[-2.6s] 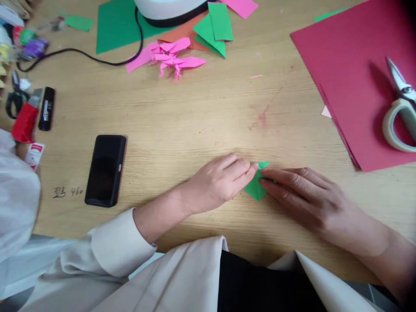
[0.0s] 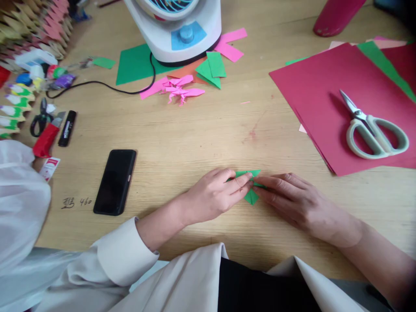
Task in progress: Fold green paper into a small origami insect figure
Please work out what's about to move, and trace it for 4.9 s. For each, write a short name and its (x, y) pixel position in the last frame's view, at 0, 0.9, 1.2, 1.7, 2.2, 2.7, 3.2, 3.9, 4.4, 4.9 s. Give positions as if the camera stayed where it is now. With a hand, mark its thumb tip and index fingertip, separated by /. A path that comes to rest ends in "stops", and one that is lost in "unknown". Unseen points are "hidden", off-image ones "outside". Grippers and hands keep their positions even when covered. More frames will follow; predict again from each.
left hand: (238, 191)/(252, 184) (241, 193)/(250, 184) (237, 193)/(251, 183) (231, 194)/(254, 189) (228, 199)/(255, 199) (232, 202)/(255, 201) (245, 189)/(232, 176) (243, 173)/(242, 174) (247, 176)/(238, 180) (250, 178)/(242, 182)
right hand: (271, 200)/(252, 190) (267, 199)/(253, 192) (276, 206)/(261, 199) (284, 213)/(267, 201) (271, 205)/(259, 192) (263, 194)/(254, 184) (258, 195)/(254, 179) (264, 198)/(253, 197) (263, 197)/(256, 199) (264, 198)/(252, 195)

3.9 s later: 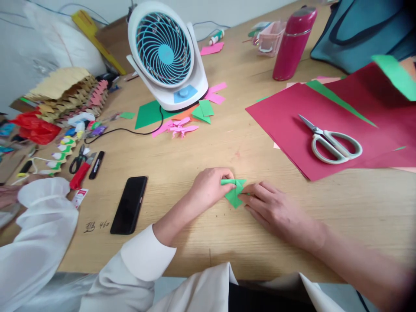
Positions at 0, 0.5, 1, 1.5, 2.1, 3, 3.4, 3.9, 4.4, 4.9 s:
green folded origami paper: (235, 192) (237, 202) (235, 201) (235, 200) (235, 201) (237, 200) (238, 200) (239, 201) (244, 200) (245, 199)
left hand: (232, 186)/(232, 187) (237, 189)/(229, 193) (237, 189)/(232, 194) (229, 192)/(228, 194) (226, 191)/(222, 197) (236, 197)/(231, 177) (234, 192)/(238, 187) (236, 193)/(238, 187) (234, 203)/(244, 194) (236, 202)/(245, 196)
right hand: (249, 205)/(243, 207) (249, 205)/(245, 208) (251, 206)/(242, 205) (250, 207)/(242, 205) (251, 207)/(243, 206) (251, 207)/(242, 203) (252, 207)/(243, 203) (252, 206)/(241, 202) (255, 205)/(245, 198) (258, 201)/(246, 193)

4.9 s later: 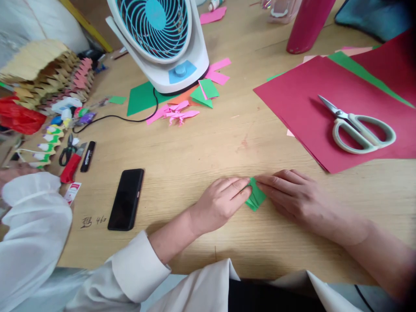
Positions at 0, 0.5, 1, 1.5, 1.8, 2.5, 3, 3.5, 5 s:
green folded origami paper: (254, 194) (252, 195) (247, 197) (245, 197) (245, 197) (246, 195) (247, 195) (248, 194) (244, 193)
left hand: (245, 198)/(254, 191) (243, 194)/(249, 187) (239, 192)/(240, 190) (237, 191)/(237, 193) (237, 196)/(242, 194) (240, 203)/(246, 195) (239, 205)/(246, 198) (236, 213)/(248, 201) (234, 216)/(251, 208)
right hand: (270, 197)/(255, 188) (270, 195)/(256, 185) (265, 209)/(254, 203) (265, 210)/(253, 201) (269, 210)/(249, 198) (269, 211)/(250, 198) (270, 210)/(250, 199) (270, 211)/(249, 198) (267, 217)/(251, 206)

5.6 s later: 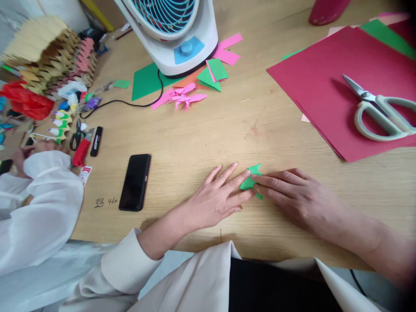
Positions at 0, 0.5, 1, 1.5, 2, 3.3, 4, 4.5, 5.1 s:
green folded origami paper: (251, 180) (254, 182) (252, 181) (251, 182) (262, 184) (272, 172) (273, 167) (265, 176) (265, 173)
left hand: (239, 207)/(254, 191) (241, 206)/(250, 181) (239, 207)/(246, 180) (236, 202)/(245, 182) (257, 173)/(254, 174) (272, 151)/(259, 163) (270, 153)/(249, 172) (272, 155)/(257, 169) (269, 153)/(270, 171)
right hand: (272, 199)/(256, 191) (273, 198)/(254, 189) (272, 199)/(255, 190) (274, 198)/(255, 189) (283, 194)/(267, 184) (265, 189)/(276, 198) (266, 191)/(283, 202) (276, 180)/(280, 198) (275, 180)/(277, 179)

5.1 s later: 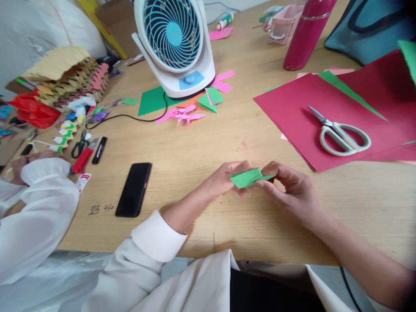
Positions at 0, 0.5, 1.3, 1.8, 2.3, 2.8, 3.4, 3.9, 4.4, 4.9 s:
green folded origami paper: (250, 179) (248, 176) (244, 180) (238, 186) (241, 191) (240, 191) (243, 195) (244, 198) stops
left hand: (252, 162)/(255, 178) (261, 180)/(249, 181) (251, 182)/(240, 188) (240, 193)/(237, 175) (241, 194)/(244, 188) (241, 199)/(243, 196) (242, 209)/(246, 200) (242, 206)/(246, 203) (243, 196)/(245, 198) (243, 197)/(245, 198)
right hand: (258, 184)/(261, 184) (253, 183)/(258, 183) (262, 176)/(262, 173) (251, 188)/(244, 186) (251, 188)/(244, 189) (252, 198)/(248, 199) (259, 208)/(252, 204) (258, 207)/(252, 204) (256, 199)/(254, 200) (254, 198)/(255, 201)

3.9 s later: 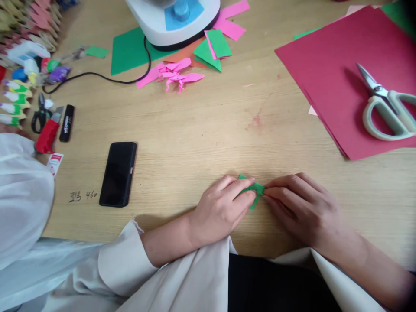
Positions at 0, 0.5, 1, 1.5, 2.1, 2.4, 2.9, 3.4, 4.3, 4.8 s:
left hand: (252, 200)/(256, 196) (254, 189)/(256, 190) (253, 190)/(256, 191) (251, 189)/(254, 191) (251, 188)/(253, 191) (253, 187)/(254, 191) (254, 186)/(255, 191) (254, 186)/(254, 190) (247, 202)/(260, 194) (246, 202)/(259, 195)
right hand: (270, 201)/(264, 198) (269, 192)/(267, 194) (267, 191)/(268, 195) (268, 189)/(269, 192) (266, 188)/(268, 190) (267, 186)/(269, 189) (277, 200)/(271, 194) (277, 206)/(262, 193) stops

